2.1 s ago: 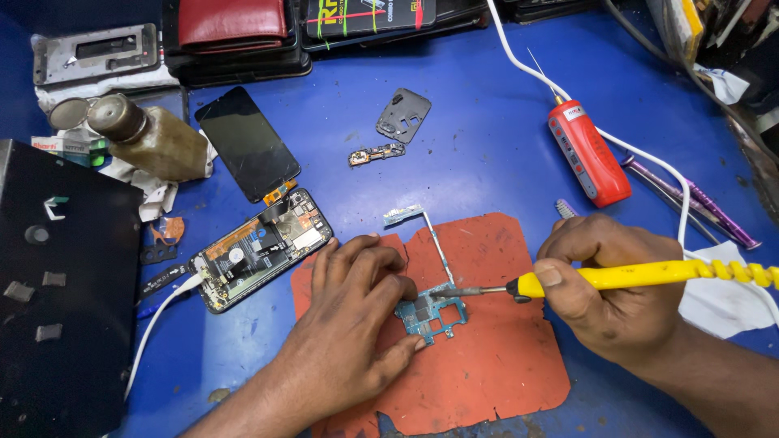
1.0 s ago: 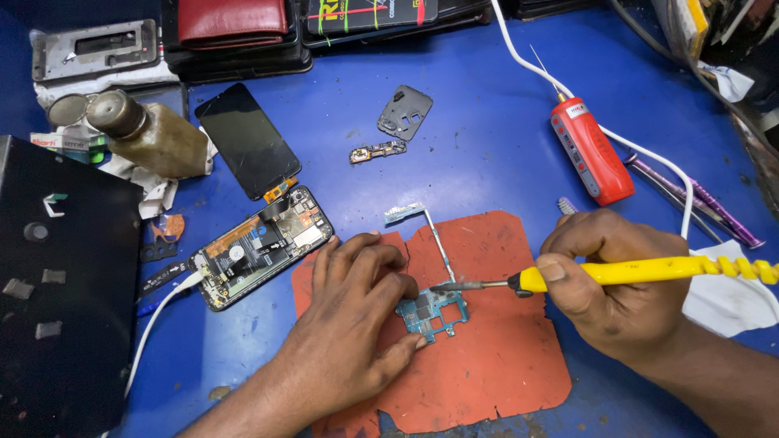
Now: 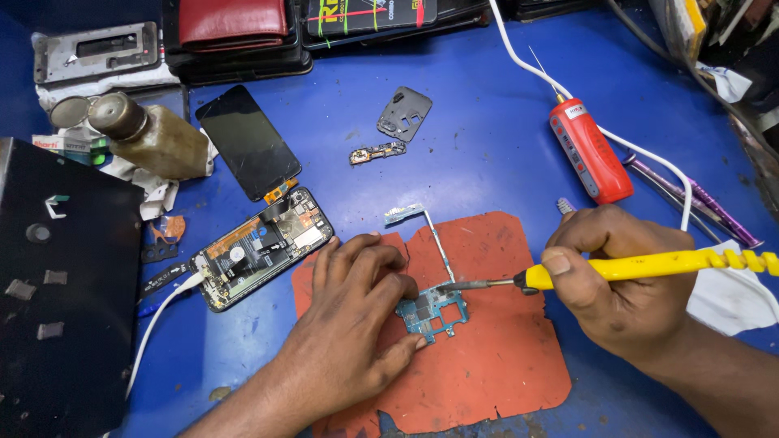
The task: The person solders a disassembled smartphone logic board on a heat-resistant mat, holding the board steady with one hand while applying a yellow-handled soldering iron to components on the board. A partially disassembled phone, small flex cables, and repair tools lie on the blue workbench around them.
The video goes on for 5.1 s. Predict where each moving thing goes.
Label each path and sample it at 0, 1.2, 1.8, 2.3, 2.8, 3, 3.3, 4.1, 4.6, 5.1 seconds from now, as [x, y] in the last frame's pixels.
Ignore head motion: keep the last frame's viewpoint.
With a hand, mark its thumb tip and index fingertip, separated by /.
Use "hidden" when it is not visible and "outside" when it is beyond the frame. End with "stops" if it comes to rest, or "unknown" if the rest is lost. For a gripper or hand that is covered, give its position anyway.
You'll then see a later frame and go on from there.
right hand: [552, 249]/[566, 264] [550, 248]/[563, 263] [554, 245]/[568, 261] [559, 241]/[574, 258] [566, 235]/[577, 254] [565, 238]/[576, 257] [569, 237]/[579, 256] [572, 239]/[581, 261] stops

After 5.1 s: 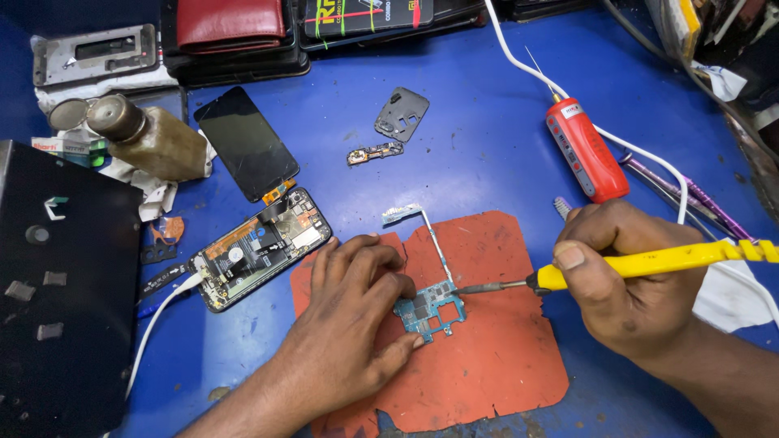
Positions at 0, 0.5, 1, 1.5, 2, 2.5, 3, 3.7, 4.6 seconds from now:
yellow soldering iron: [629, 265] [631, 266] [625, 268] [618, 271] [613, 277] stops
right hand: [565, 240]/[579, 263] [568, 243]/[579, 264] [564, 244]/[575, 265] [552, 255]/[565, 270] [542, 263]/[555, 274] [546, 263]/[558, 276] [542, 264]/[555, 275] [543, 267]/[557, 277] [542, 266]/[558, 280]

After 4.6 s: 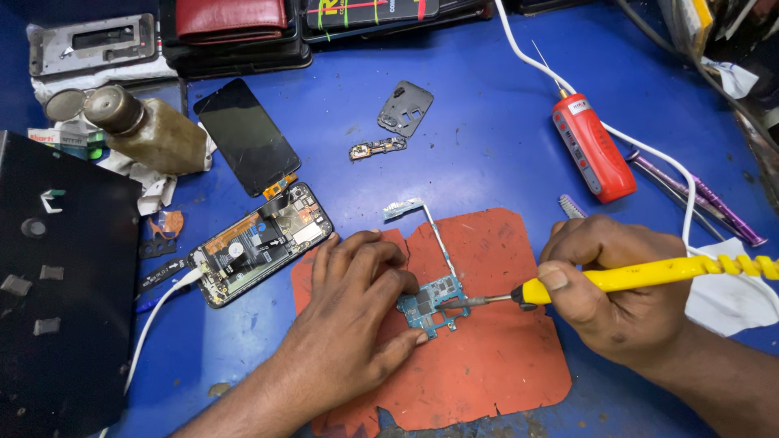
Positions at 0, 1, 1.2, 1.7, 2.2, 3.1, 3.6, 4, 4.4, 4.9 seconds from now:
yellow soldering iron: [616, 279] [615, 284] [617, 282] [616, 283] [616, 281] [616, 274] [614, 272] [613, 271] [612, 267] [607, 265]
right hand: [547, 264]/[562, 279] [547, 267]/[560, 281] [549, 263]/[563, 280] [548, 266]/[562, 281] [546, 267]/[560, 278] [546, 256]/[562, 268] [547, 252]/[562, 267] [546, 252]/[561, 265] [543, 248]/[560, 262] [538, 250]/[555, 262]

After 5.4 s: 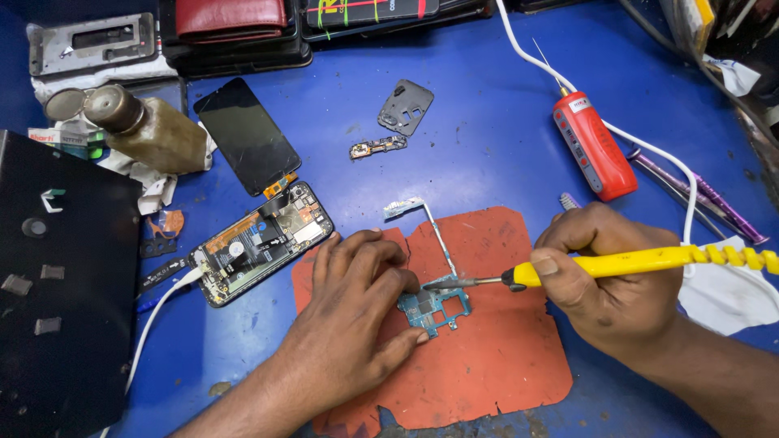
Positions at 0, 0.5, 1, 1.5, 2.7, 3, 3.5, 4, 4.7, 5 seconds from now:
yellow soldering iron: [606, 265] [616, 265] [614, 269] [636, 275] [627, 320] [629, 314] [623, 311] stops
left hand: [417, 342]/[409, 288] [417, 341]/[409, 288] [420, 341]/[410, 286] [429, 344]/[413, 308] [419, 329]/[413, 283] [419, 327]/[413, 287] [377, 314]/[411, 284] stops
right hand: [541, 251]/[555, 261] [548, 249]/[562, 262] [546, 250]/[560, 265] [580, 251]/[590, 263] [563, 303]/[576, 307] [563, 295]/[578, 303] [561, 297]/[575, 304] [561, 296]/[570, 301] stops

